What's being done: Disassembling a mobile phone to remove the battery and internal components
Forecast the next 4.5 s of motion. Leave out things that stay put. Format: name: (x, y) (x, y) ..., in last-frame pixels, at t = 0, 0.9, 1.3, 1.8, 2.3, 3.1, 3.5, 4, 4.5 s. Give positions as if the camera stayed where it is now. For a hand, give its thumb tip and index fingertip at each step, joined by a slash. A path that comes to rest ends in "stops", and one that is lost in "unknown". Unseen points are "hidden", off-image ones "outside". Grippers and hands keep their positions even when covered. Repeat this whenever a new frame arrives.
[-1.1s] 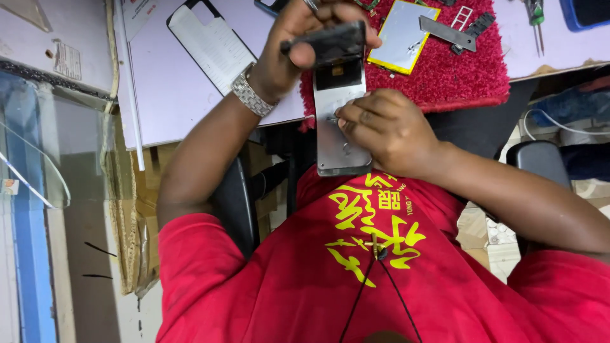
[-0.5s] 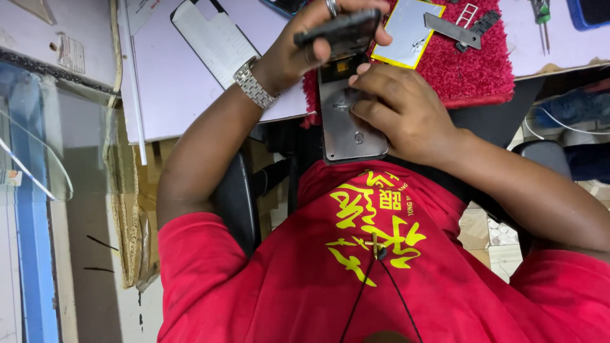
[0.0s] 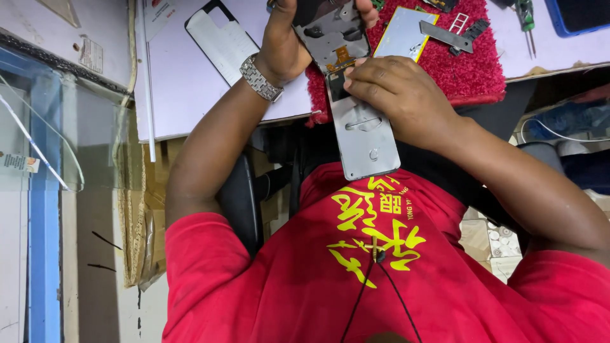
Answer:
phone chassis with black rim: (329, 21) (326, 21) (325, 21) (299, 43) (314, 45) (279, 32) (277, 29) (260, 22) (268, 25)
silver-backed phone display with orange flex cable: (361, 124) (380, 18) (369, 30) (398, 176) (420, 180) (446, 189) (478, 190) (477, 203) (478, 46)
right hand: (361, 96)/(345, 82) (383, 22)/outside (370, 36)/outside (384, 152)/(388, 130) (332, 175)/(403, 126) (350, 175)/(409, 130) (375, 190)/(449, 119) (369, 195)/(451, 126) (491, 103)/(440, 8)

